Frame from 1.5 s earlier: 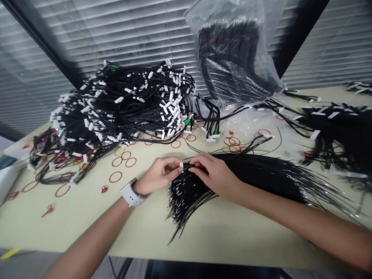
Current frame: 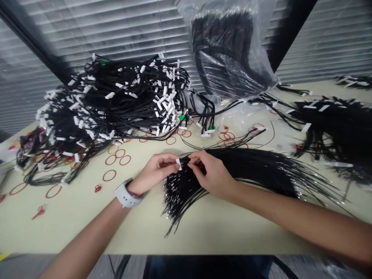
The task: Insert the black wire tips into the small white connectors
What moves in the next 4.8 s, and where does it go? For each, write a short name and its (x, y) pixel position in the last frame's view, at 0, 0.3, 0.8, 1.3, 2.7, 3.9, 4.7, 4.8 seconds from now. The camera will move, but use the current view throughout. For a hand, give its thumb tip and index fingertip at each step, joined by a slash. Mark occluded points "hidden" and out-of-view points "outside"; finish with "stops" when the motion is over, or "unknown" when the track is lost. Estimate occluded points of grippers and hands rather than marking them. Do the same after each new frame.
right hand: (193, 164)/(189, 160) (194, 165)/(191, 157) (193, 166)/(191, 155) (193, 163)/(186, 162) (195, 161)/(192, 165) (197, 162)/(195, 166) stops

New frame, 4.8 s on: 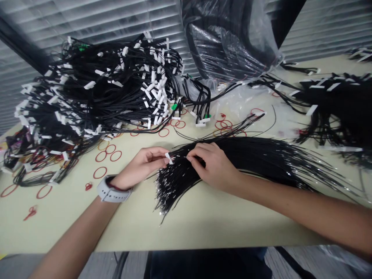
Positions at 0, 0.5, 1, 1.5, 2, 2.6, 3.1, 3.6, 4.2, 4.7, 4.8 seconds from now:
small white connector: (169, 157) (169, 158) (168, 157) (169, 159) (170, 161) (170, 161) (170, 160) (172, 161) stops
thin black wire: (187, 157) (186, 158) (185, 162) (186, 159) (185, 160) (187, 160) (186, 161) (185, 161) (183, 164) stops
right hand: (191, 156)/(189, 161) (191, 157)/(189, 162) (189, 161)/(188, 166) (190, 159)/(189, 164) (190, 160)/(189, 164) (193, 161)/(190, 166) (191, 160)/(190, 166) (191, 161)/(188, 166) (188, 163)/(186, 168) (186, 163)/(184, 168) (185, 162)/(184, 168)

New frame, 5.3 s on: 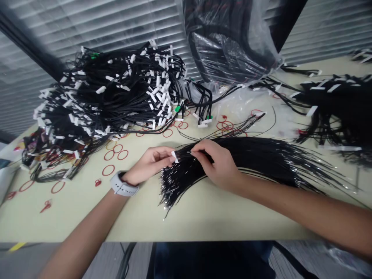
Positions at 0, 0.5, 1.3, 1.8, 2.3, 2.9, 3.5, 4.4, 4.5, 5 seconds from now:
thin black wire: (191, 152) (182, 157) (187, 159) (187, 161) (184, 162) hidden hidden hidden hidden hidden
left hand: (177, 159)/(179, 157) (178, 161)/(180, 159) (178, 163)/(181, 159) (178, 163)/(182, 159) (181, 165)/(184, 162) (175, 154)/(176, 151) (178, 156)/(181, 153) (181, 162)/(185, 158) stops
right hand: (196, 152)/(192, 155) (191, 159)/(183, 159) (191, 158)/(188, 159) (191, 158)/(190, 160) (189, 159)/(186, 162) (207, 156)/(203, 154) (192, 159)/(186, 159) (193, 157)/(188, 152) (195, 157)/(188, 152) (193, 159)/(186, 156)

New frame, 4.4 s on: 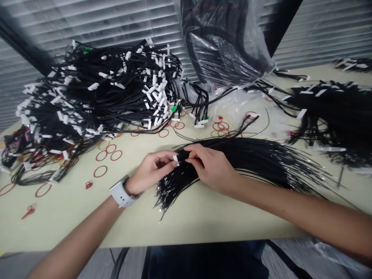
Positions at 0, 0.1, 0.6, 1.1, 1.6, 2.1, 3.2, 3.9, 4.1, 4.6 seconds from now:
small white connector: (176, 160) (176, 161) (177, 161) (171, 155) (171, 156) (172, 157) (174, 162) stops
right hand: (190, 158)/(184, 152) (191, 158)/(185, 153) (189, 160)/(183, 157) (191, 174)/(191, 176) (191, 163)/(193, 167) (195, 159)/(193, 164) (196, 164)/(194, 169) (194, 164)/(192, 168) (194, 164)/(192, 168) (191, 165)/(190, 170)

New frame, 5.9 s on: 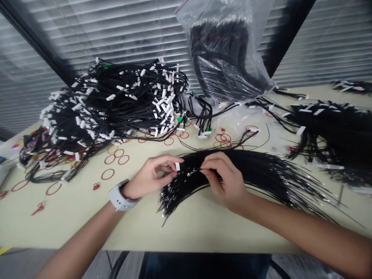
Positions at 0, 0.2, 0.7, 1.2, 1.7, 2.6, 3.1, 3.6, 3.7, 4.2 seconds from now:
small white connector: (177, 167) (177, 167) (179, 165) (180, 169) (180, 170) (180, 171) (181, 172) (182, 173) stops
thin black wire: (201, 169) (191, 179) (191, 166) (190, 169) (190, 169) (189, 170) stops
left hand: (177, 171)/(183, 163) (177, 169)/(184, 162) (183, 166)/(185, 168) (184, 169)/(185, 175) (184, 170)/(185, 175) (184, 171)/(186, 175) (185, 172)/(186, 176) stops
right hand: (205, 168)/(201, 172) (195, 179)/(191, 182) (195, 168)/(193, 171) (195, 170)/(192, 174) (195, 169)/(193, 174) (194, 170)/(193, 175) stops

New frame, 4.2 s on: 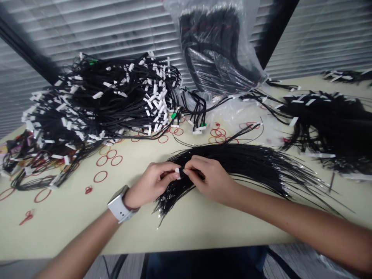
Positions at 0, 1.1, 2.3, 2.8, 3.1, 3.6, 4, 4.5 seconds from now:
small white connector: (177, 173) hidden (173, 163) (173, 164) (174, 165) (175, 164) (173, 163) (175, 166)
left hand: (180, 172)/(183, 176) (165, 164)/(172, 157) (174, 163)/(179, 160) (176, 164)/(179, 165) (177, 165)/(181, 167) (177, 165)/(181, 166) (177, 164)/(179, 164) (178, 166)/(182, 166)
right hand: (188, 169)/(187, 175) (187, 181)/(183, 186) (189, 166)/(188, 171) (190, 165)/(189, 168) (190, 165)/(187, 169) (192, 161)/(189, 165) (190, 167)/(187, 170) (190, 166)/(187, 171)

